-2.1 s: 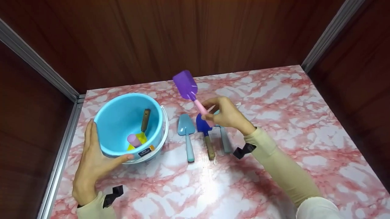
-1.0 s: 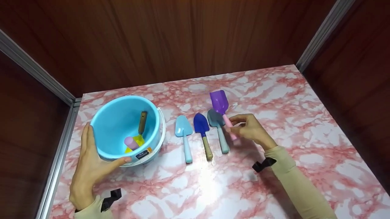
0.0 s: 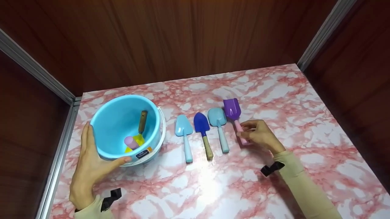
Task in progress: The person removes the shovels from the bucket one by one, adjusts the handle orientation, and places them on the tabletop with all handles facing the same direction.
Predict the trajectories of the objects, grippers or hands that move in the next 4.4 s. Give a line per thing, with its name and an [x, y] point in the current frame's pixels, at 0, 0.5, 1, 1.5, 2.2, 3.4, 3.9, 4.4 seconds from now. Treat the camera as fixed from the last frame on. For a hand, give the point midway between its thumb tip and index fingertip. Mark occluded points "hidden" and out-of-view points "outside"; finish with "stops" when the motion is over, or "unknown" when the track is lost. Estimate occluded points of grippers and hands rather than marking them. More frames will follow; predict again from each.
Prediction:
right hand: [241, 128] [244, 130] [244, 132] [243, 133] [244, 134] [231, 119] [182, 103] [142, 113]

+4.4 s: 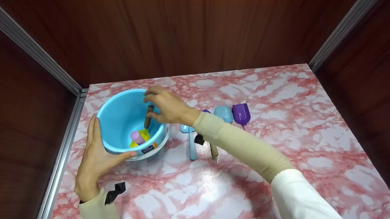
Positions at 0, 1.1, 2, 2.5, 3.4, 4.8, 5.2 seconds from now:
yellow shovel with wooden handle: [146, 128] [145, 134] [142, 127] [144, 109] [200, 93] [256, 114] [262, 119]
right hand: [149, 108] [151, 121] [148, 110] [156, 99] [212, 99] [258, 121] [264, 126]

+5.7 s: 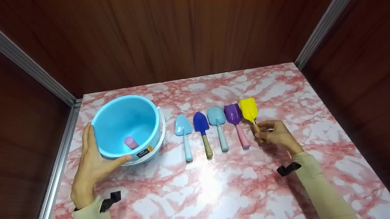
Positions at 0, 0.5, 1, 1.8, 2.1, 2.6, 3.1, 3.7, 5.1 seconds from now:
right hand: [259, 128] [261, 130] [260, 130] [261, 128] [258, 122] [228, 105] [171, 100] [132, 118] [143, 143]

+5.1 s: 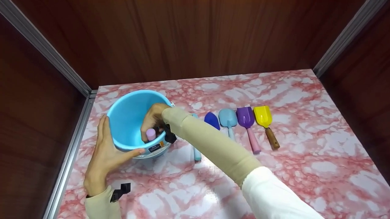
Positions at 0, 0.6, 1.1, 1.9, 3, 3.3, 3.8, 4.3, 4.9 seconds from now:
purple shovel with pink handle: [151, 136] [151, 136] [153, 123] [168, 107] [238, 102] [252, 105] [267, 113] [278, 120] [285, 124]
right hand: [155, 139] [156, 133] [166, 123] [176, 112] [243, 110] [257, 113] [271, 120] [283, 127] [290, 130]

